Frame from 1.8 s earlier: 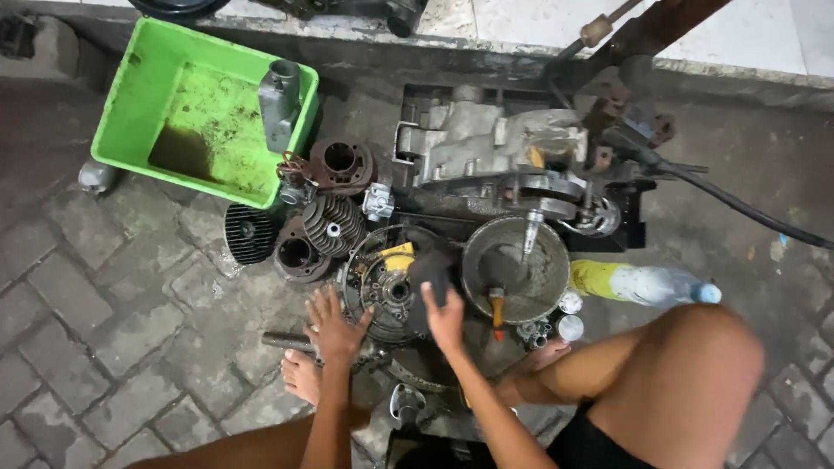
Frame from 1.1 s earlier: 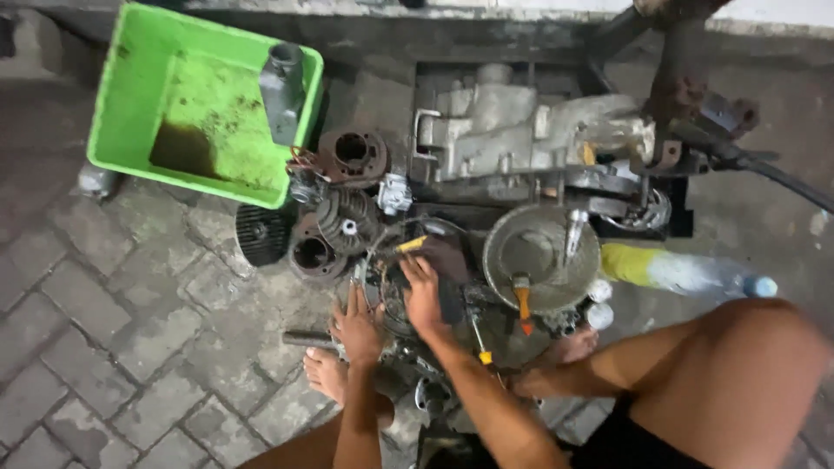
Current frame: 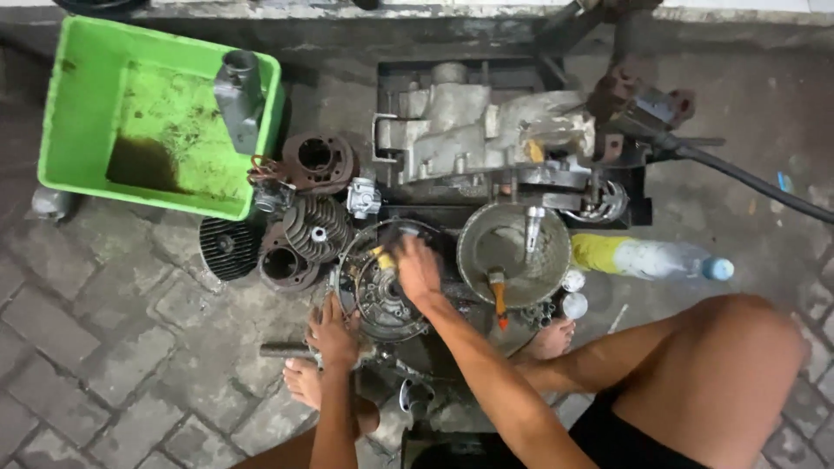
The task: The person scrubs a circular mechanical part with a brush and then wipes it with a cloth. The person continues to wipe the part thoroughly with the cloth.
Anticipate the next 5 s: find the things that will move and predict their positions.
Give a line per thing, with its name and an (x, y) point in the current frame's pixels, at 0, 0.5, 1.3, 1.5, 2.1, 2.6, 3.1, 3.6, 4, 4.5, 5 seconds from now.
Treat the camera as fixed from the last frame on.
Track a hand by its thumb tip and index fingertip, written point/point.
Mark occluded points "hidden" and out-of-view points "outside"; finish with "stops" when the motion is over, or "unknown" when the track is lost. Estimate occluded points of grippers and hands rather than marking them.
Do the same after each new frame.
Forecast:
dark cloth rag: (412, 248) (412, 270) (418, 269) (420, 268) (405, 277) (401, 284) (400, 290) (402, 289) (407, 288) (403, 295) (400, 295)
left hand: (357, 311)/(332, 295) (356, 313)/(333, 294) (357, 314)/(336, 299) (357, 312)/(334, 293) (357, 312)/(334, 294) (355, 317)/(335, 297) (354, 315)/(334, 296) (356, 317)/(335, 297) (354, 313)/(334, 296) (354, 312)/(332, 295) (339, 309)/(333, 292)
right hand: (410, 259)/(402, 252) (386, 296)/(371, 275) (397, 279)/(383, 274) (392, 278)/(388, 269) (379, 313)/(375, 285) (387, 311)/(381, 297) (386, 317)/(391, 301) (384, 322)/(382, 302) (396, 323)/(400, 312) (394, 341)/(383, 328) (367, 331)/(350, 313)

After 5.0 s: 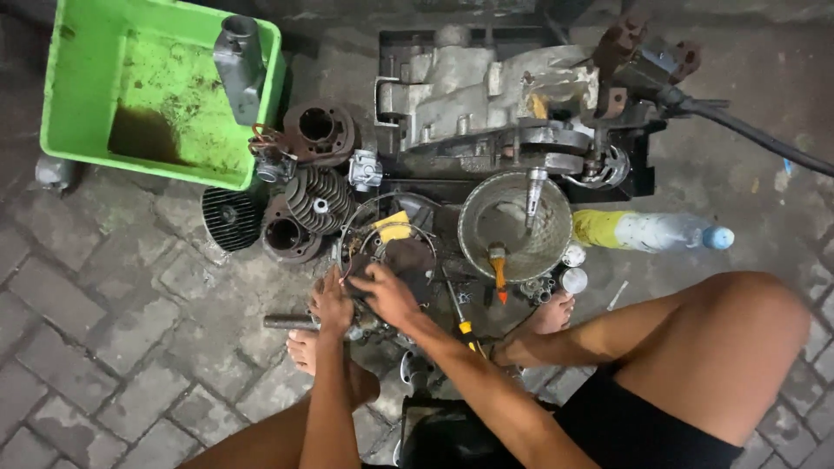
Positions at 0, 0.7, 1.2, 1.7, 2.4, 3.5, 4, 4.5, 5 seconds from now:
dark cloth rag: (401, 266) (407, 266) (417, 262) (413, 217) (414, 227) (415, 234) (414, 230) (421, 241) (429, 222)
left hand: (341, 281)/(334, 265) (342, 278)/(337, 262) (341, 278)/(336, 264) (354, 279)/(338, 263) (352, 283)/(338, 262) (350, 285)/(334, 267) (351, 284)/(334, 266) (349, 281)/(342, 265) (360, 288)/(347, 269)
right hand: (368, 301)/(351, 282) (405, 312)/(408, 310) (432, 302)/(428, 305) (408, 218)/(411, 205) (419, 213)/(424, 211) (417, 213)/(427, 221) (408, 222)/(407, 210) (420, 233)/(428, 238) (409, 225)/(412, 213)

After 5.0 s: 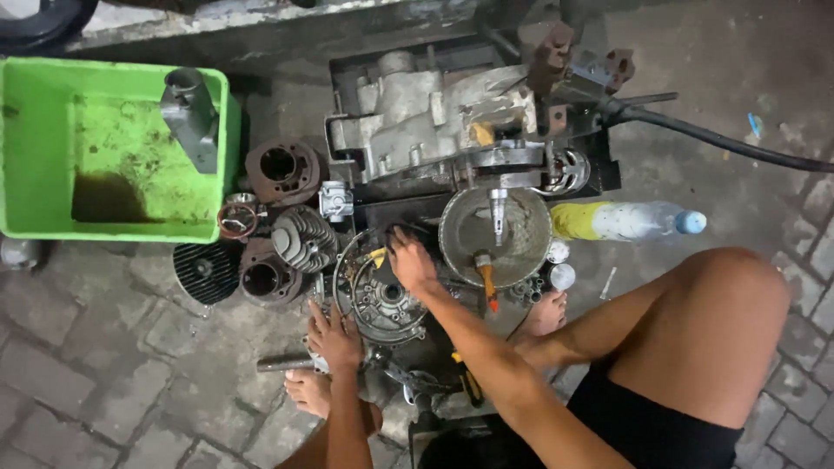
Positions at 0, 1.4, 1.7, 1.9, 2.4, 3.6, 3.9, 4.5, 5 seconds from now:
dark cloth rag: (408, 245) (399, 262) (394, 263) (385, 286) (377, 279) (398, 275) (417, 246) (405, 283) (406, 284)
left hand: (350, 320)/(334, 303) (314, 323)/(323, 308) (319, 319)/(325, 305) (321, 320)/(320, 300) (335, 319)/(329, 302) stops
right hand: (388, 251)/(389, 238) (360, 281)/(371, 272) (370, 279)/(371, 272) (364, 321)/(361, 307) (378, 316)/(373, 314) (423, 288)/(426, 289) (433, 229)/(432, 253) (390, 328)/(382, 313) (362, 310)/(362, 296)

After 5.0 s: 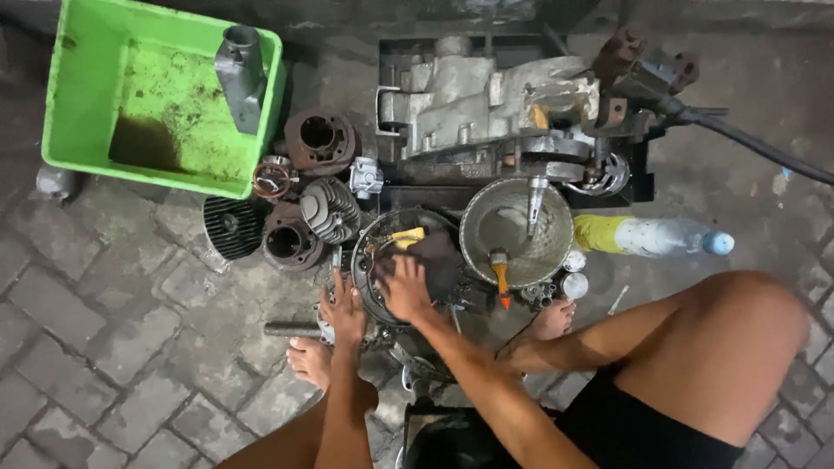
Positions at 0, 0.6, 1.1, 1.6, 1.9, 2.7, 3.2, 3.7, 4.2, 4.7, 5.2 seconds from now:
dark cloth rag: (425, 266) (429, 263) (427, 260) (427, 257) (423, 246) (426, 267) (420, 269) (424, 268) (423, 271) (424, 270) (421, 253)
right hand: (379, 284)/(380, 271) (385, 294)/(384, 280) (400, 293)/(388, 280) (411, 281)/(398, 275) (422, 232)/(419, 236) (404, 306)/(390, 294) (407, 318)/(401, 306) (402, 312)/(402, 304) (412, 328)/(398, 315) (414, 313)/(410, 304) (397, 255)/(403, 251)

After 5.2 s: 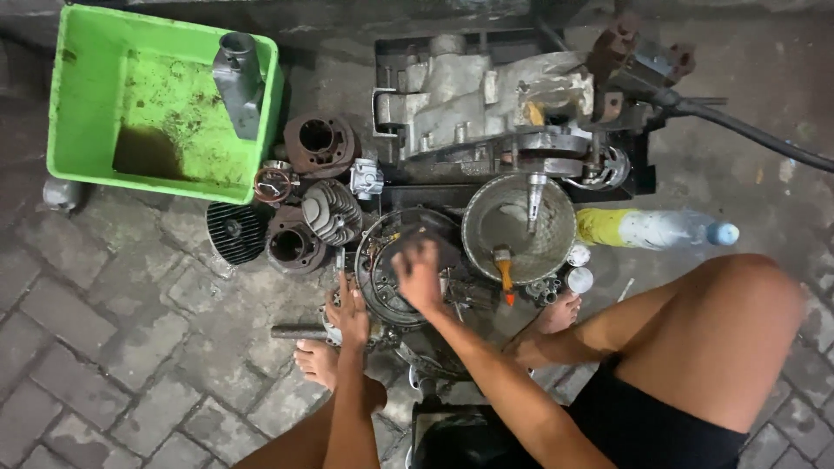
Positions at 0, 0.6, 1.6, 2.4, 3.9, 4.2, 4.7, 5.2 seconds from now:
dark cloth rag: (424, 253) (424, 265) (437, 262) (428, 248) (436, 267) (431, 253) (432, 253) (427, 248)
right hand: (399, 256)/(405, 252) (409, 289)/(419, 280) (422, 230)/(429, 227) (379, 275)/(394, 261) (423, 309)/(424, 307) (391, 263)/(389, 256) (394, 276)/(397, 260) (395, 280)/(390, 263)

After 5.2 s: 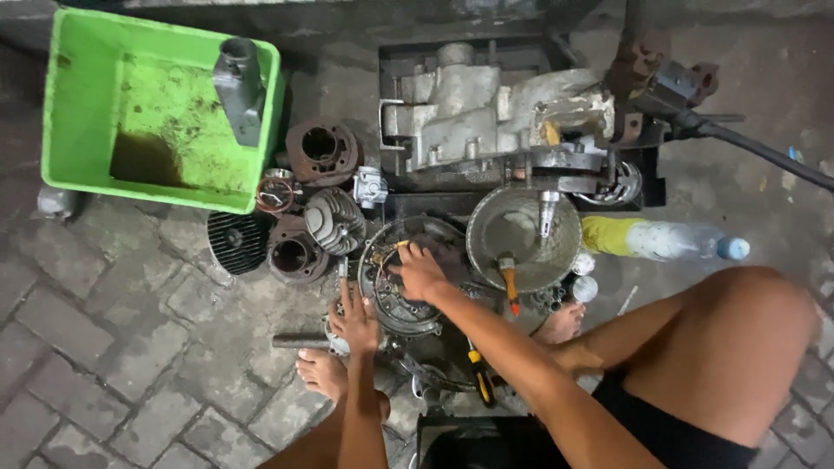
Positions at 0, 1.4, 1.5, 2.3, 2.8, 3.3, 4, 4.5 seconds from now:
dark cloth rag: (430, 257) (447, 270) (447, 272) (449, 284) (431, 276) stops
right hand: (397, 289)/(392, 272) (434, 287)/(433, 277) (438, 294)/(434, 281) (439, 316)/(434, 306) (402, 303)/(393, 296) (408, 296)/(398, 292) (400, 303)/(404, 301) (394, 310)/(388, 297)

